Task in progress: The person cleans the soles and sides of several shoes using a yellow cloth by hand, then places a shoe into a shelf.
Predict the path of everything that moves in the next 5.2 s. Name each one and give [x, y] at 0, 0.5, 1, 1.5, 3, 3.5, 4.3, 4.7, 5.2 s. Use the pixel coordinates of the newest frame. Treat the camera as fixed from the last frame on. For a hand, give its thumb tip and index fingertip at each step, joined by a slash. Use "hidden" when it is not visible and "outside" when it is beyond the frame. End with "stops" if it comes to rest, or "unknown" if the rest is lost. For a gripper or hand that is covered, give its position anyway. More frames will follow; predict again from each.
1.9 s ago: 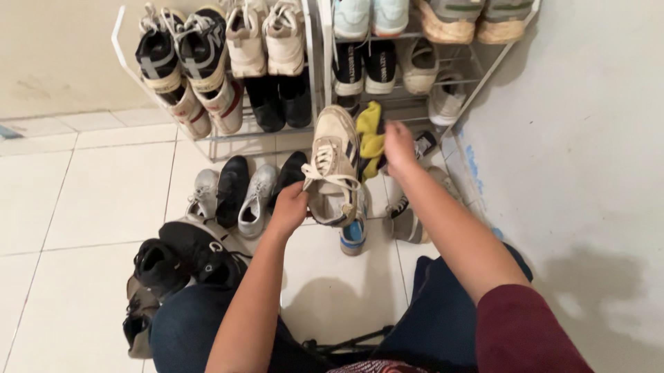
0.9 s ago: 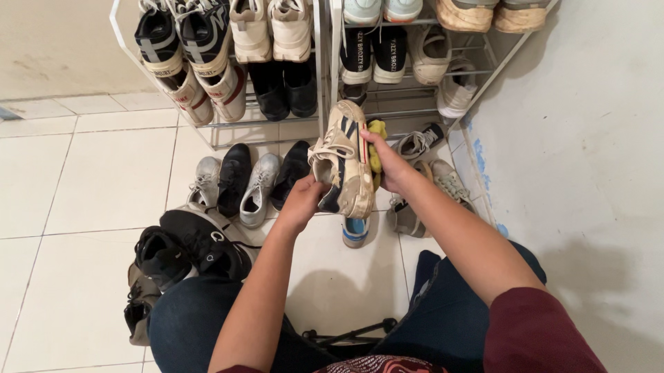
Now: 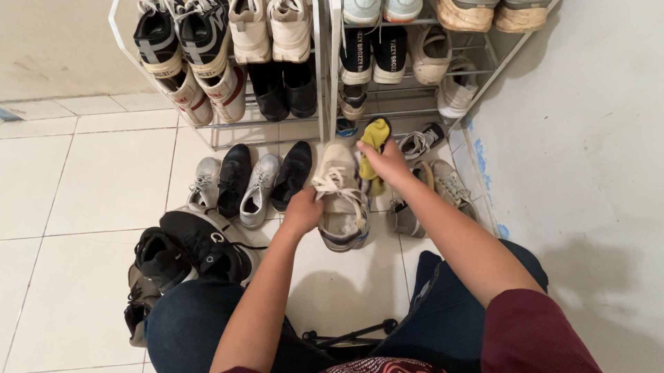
beige sneaker with dark stripes: [339, 195] [363, 179] [355, 185] [346, 203] [348, 203] [357, 191] [353, 197] [353, 188] [355, 183]
yellow and gray cloth: [372, 148] [397, 135] [407, 122] [370, 159] [364, 170] [365, 156] [362, 175] [369, 161] [381, 156]
left hand: [322, 197]/[320, 191] [354, 197]/[339, 160] [353, 197]/[341, 176] [354, 210]/[331, 175] [349, 220]/[336, 190] [344, 217]/[338, 171] [346, 216]/[336, 177] [343, 214]/[333, 172] [344, 208]/[333, 165]
right hand: [360, 144]/[367, 142] [373, 138]/[376, 136] [397, 108]/[397, 109] [350, 171]/[354, 158] [338, 177]/[357, 178] [362, 159]/[375, 171] [342, 177]/[359, 178] [364, 159]/[380, 169] [371, 148]/[386, 160]

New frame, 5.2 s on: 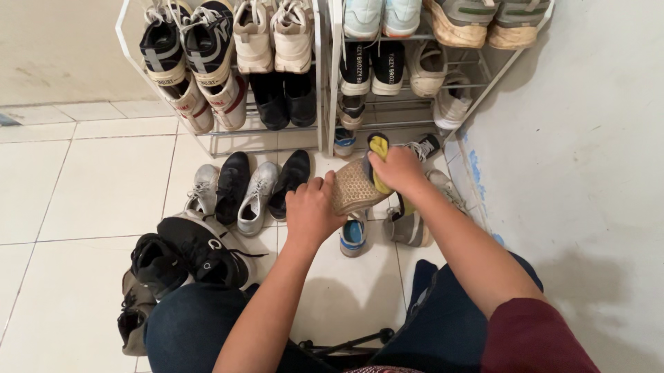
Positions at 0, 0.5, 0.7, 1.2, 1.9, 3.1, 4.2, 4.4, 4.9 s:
beige sneaker with dark stripes: [352, 190] [347, 183] [350, 177] [371, 189] [354, 230] [349, 226] [350, 222] [348, 215] [294, 176]
yellow and gray cloth: [378, 164] [372, 161] [389, 153] [402, 133] [347, 157] [372, 146] [378, 145] [373, 147] [372, 167]
left hand: [341, 215]/[331, 173] [340, 210]/[326, 168] [344, 209]/[325, 166] [360, 210]/[360, 196] [321, 171]/[348, 161] [334, 177]/[355, 178] [336, 179]/[355, 193] [323, 174]/[348, 167] [233, 171]/[265, 144]
right hand: [367, 155]/[382, 167] [361, 157]/[362, 155] [380, 140]/[384, 148] [401, 115]/[377, 115] [331, 179]/[338, 152] [367, 137]/[360, 149] [387, 134]/[372, 131] [383, 134]/[365, 137] [359, 155]/[361, 149]

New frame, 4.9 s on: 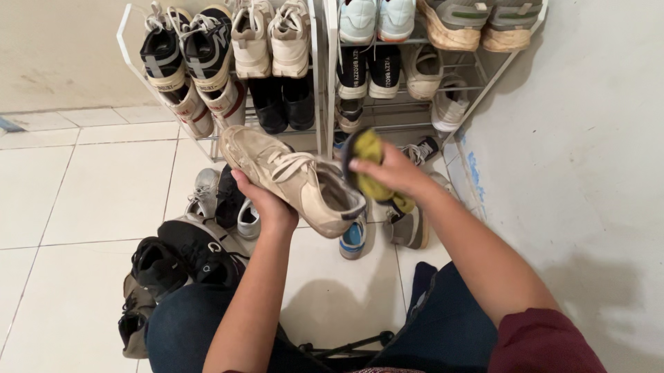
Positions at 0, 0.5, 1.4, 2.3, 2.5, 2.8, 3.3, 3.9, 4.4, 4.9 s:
beige sneaker with dark stripes: [293, 178] [312, 169] [326, 133] [341, 159] [345, 155] [354, 147] [344, 166] [341, 175] stops
yellow and gray cloth: [370, 169] [364, 173] [353, 164] [380, 176] [383, 171] [392, 165] [385, 175] [377, 184] [378, 184] [377, 178]
left hand: [232, 174]/[264, 147] [264, 162]/[293, 158] [329, 176]/[331, 156] [306, 161]/[312, 149] [296, 161]/[310, 149] [315, 180]/[306, 177] [334, 192]/[346, 187] [330, 182]/[330, 181] [338, 203]/[349, 196] [336, 211]/[345, 190]
right hand: [356, 157]/[359, 151] [349, 175]/[354, 179] [349, 165]/[354, 161] [371, 151]/[353, 152] [372, 148]/[356, 146] [385, 131]/[366, 133] [373, 133]/[355, 141] [366, 135]/[347, 149] [362, 139]/[343, 151] [359, 134]/[345, 153]

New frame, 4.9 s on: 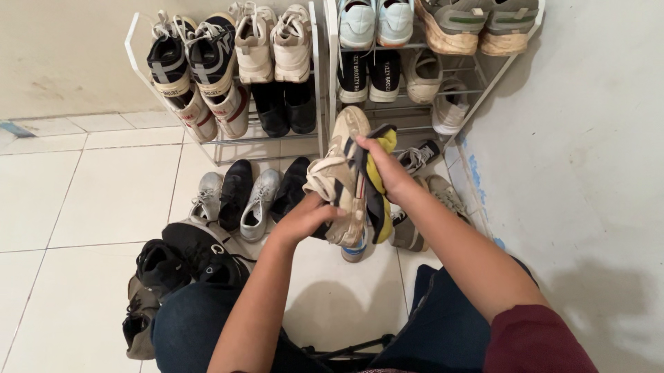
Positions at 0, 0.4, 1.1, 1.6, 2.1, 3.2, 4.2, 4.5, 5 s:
beige sneaker with dark stripes: [341, 176] [337, 185] [306, 142] [347, 203] [326, 180] [353, 198] [352, 190] [277, 145] [288, 115]
yellow and gray cloth: [378, 180] [392, 172] [319, 174] [352, 140] [347, 159] [363, 140] [366, 129] [322, 185] [343, 163]
left hand: [338, 212]/[347, 192] [314, 192]/[339, 179] [306, 182]/[327, 180] [341, 190]/[349, 187] [333, 189]/[343, 175] [343, 188]/[356, 183] [345, 190]/[356, 171] [251, 169]/[280, 145] [314, 157]/[320, 161]
right hand: [360, 136]/[347, 155] [388, 125]/[376, 149] [329, 196]/[317, 160] [360, 146]/[354, 137] [350, 155]/[353, 131] [368, 139]/[371, 132] [370, 135]/[367, 134] [321, 183]/[320, 166] [337, 171]/[332, 158]

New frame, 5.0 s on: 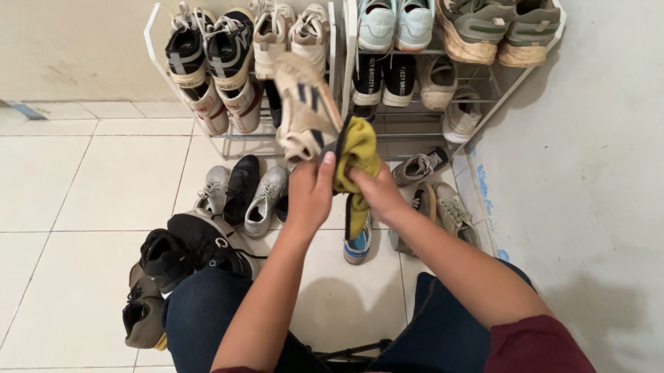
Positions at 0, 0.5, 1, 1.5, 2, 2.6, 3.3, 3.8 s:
beige sneaker with dark stripes: [305, 112] [291, 161] [292, 158] [291, 156] [343, 174] [299, 162] [312, 173] [351, 198]
yellow and gray cloth: [356, 164] [347, 166] [354, 154] [348, 163] [372, 156] [348, 181] [352, 174] [359, 149]
left hand: [329, 156]/[334, 160] [306, 158]/[345, 154] [307, 169]/[337, 157] [313, 175]/[341, 165] [378, 203]/[383, 211] [308, 170]/[326, 176] [333, 190]/[338, 197] [364, 210]/[353, 223]
right hand: [349, 171]/[345, 158] [344, 178]/[351, 150] [356, 159]/[352, 153] [351, 168]/[352, 150] [369, 144]/[354, 150] [354, 172]/[341, 170] [349, 165]/[334, 174] [356, 153]/[341, 164]

